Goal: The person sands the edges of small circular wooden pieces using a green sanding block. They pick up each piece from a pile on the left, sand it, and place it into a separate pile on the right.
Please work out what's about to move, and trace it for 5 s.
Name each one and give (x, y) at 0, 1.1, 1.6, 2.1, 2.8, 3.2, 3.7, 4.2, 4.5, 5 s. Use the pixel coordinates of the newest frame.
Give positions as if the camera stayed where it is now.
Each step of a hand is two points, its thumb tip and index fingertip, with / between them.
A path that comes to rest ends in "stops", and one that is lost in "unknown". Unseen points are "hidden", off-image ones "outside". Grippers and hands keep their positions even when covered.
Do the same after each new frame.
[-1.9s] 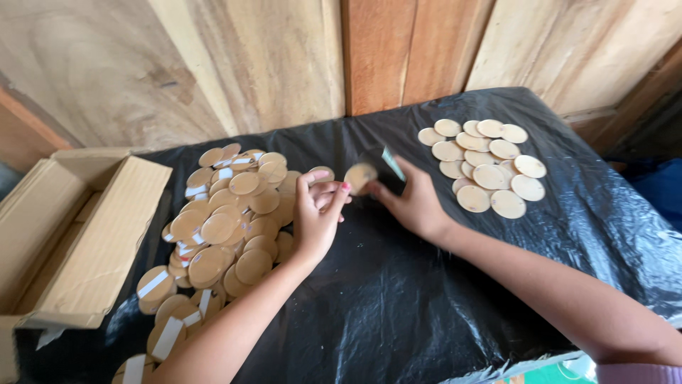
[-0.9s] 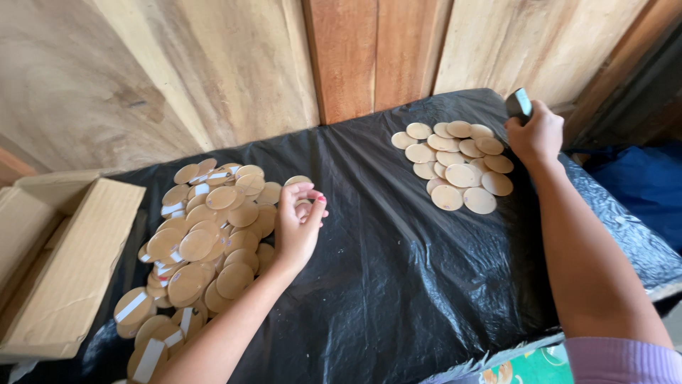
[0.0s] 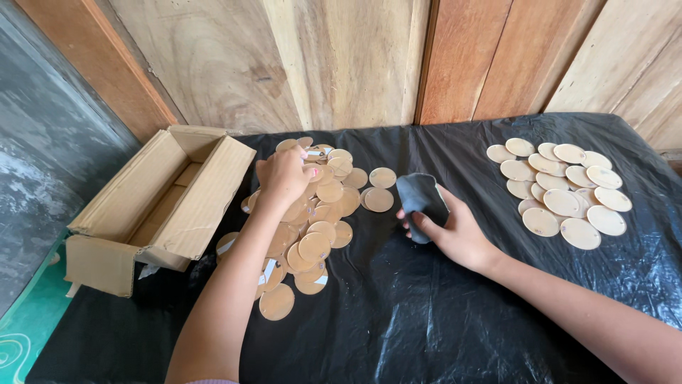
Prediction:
green and dark gray sandpaper: (421, 203) (440, 191) (437, 195) (427, 194) (428, 190) (423, 193) (421, 194) (419, 195) (429, 192) (426, 194)
round wooden disc: (312, 172) (409, 181) (405, 178) (403, 183) (411, 192) (402, 186) (401, 179) (401, 181) (410, 184) (409, 189)
left hand: (310, 169)/(304, 158) (413, 189)/(401, 165) (408, 185)/(392, 162) (403, 186)/(389, 170) (419, 193)/(412, 178) (401, 183)/(398, 174) (402, 182)/(391, 171) (396, 180)/(391, 172) (417, 191)/(407, 173) (408, 187)/(405, 177)
right hand: (407, 216)/(404, 207) (431, 187)/(427, 189) (433, 196)/(423, 174) (438, 208)/(420, 170) (437, 209)/(420, 163) (435, 210)/(415, 166) (434, 213)/(420, 167) (417, 214)/(417, 170) (417, 204)/(422, 166) (413, 208)/(419, 168)

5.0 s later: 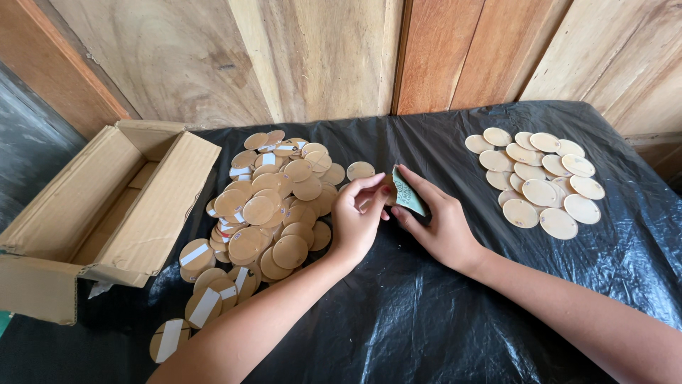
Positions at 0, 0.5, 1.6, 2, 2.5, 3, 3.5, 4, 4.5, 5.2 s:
green and dark gray sandpaper: (407, 194) (405, 196) (399, 193) (400, 196) (399, 196) (398, 194) (399, 196) (390, 199) (395, 193) (396, 196)
round wooden disc: (389, 189) (388, 195) (381, 188) (383, 194) (382, 194) (375, 189) (374, 188) (370, 187) (377, 181) (377, 192)
left hand: (388, 187)/(385, 176) (392, 192)/(392, 182) (386, 187)/(383, 178) (386, 191)/(391, 184) (386, 190)/(388, 181) (383, 181)/(377, 177) (381, 195)/(378, 181) (372, 181)/(359, 177) (380, 185)/(366, 173) (381, 187)/(379, 181)
right hand: (394, 210)/(399, 167) (391, 213)/(396, 169) (392, 214)/(397, 165) (390, 215)/(394, 168) (388, 216)/(393, 170) (390, 215)/(399, 165) (390, 219)/(400, 167) (384, 221)/(389, 170) (389, 213)/(396, 166) (387, 218)/(394, 167)

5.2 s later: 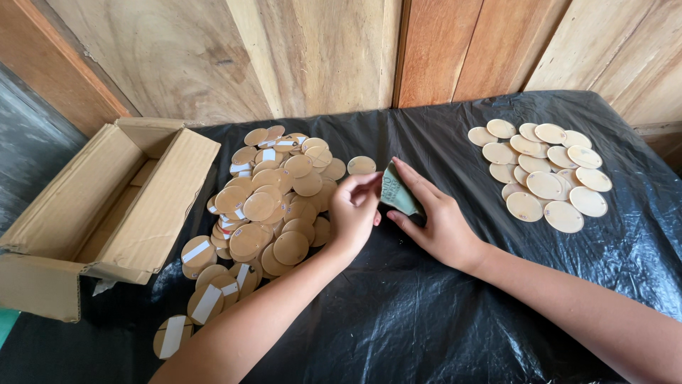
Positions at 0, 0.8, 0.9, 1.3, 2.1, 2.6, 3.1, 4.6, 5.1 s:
left hand: (382, 182)/(381, 176) (394, 187)/(388, 170) (399, 191)/(386, 165) (390, 184)/(381, 169) (402, 195)/(393, 172) (385, 181)/(376, 169) (385, 189)/(372, 164) (398, 192)/(392, 172) (396, 195)/(393, 176)

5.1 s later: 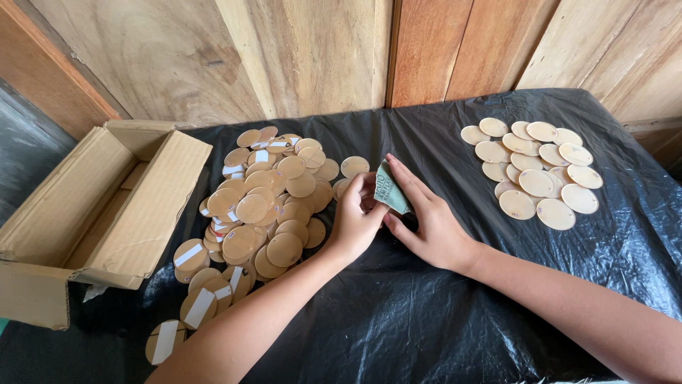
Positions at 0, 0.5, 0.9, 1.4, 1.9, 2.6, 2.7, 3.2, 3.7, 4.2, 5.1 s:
round wooden disc: hidden (368, 192) (369, 183) hidden hidden hidden hidden hidden (370, 177) (370, 181) (369, 188)
left hand: (389, 195)/(386, 175) (386, 198)/(372, 171) (380, 193)/(369, 169) (402, 201)/(385, 170) (396, 197)/(387, 177) (404, 201)/(390, 177) (409, 203)/(394, 175) (391, 195)/(386, 179) (372, 178)/(362, 169) (391, 191)/(378, 179) (371, 183)/(371, 168)

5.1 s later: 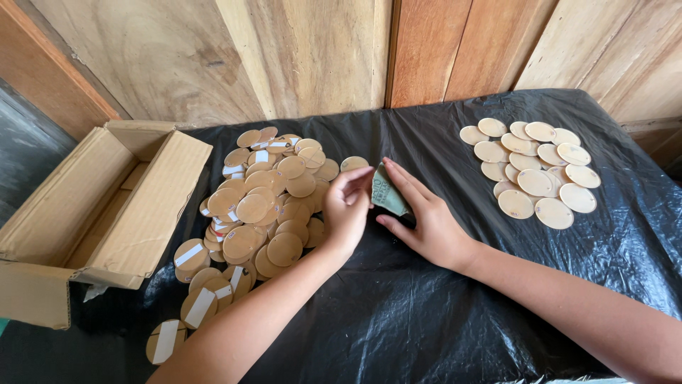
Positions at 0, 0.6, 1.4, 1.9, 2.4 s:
green and dark gray sandpaper: (387, 193) (405, 179) (537, 107) (441, 150) (418, 170)
round wooden disc: (369, 188) (397, 194) (501, 139) stops
left hand: (370, 183)/(371, 168) (390, 188)/(375, 173) (390, 192)/(385, 180) (390, 190)/(381, 175) (304, 170)/(286, 157)
right hand: (379, 216)/(385, 162) (399, 192)/(400, 157) (499, 137)/(546, 96) (418, 142)/(435, 152) (404, 173)/(405, 173)

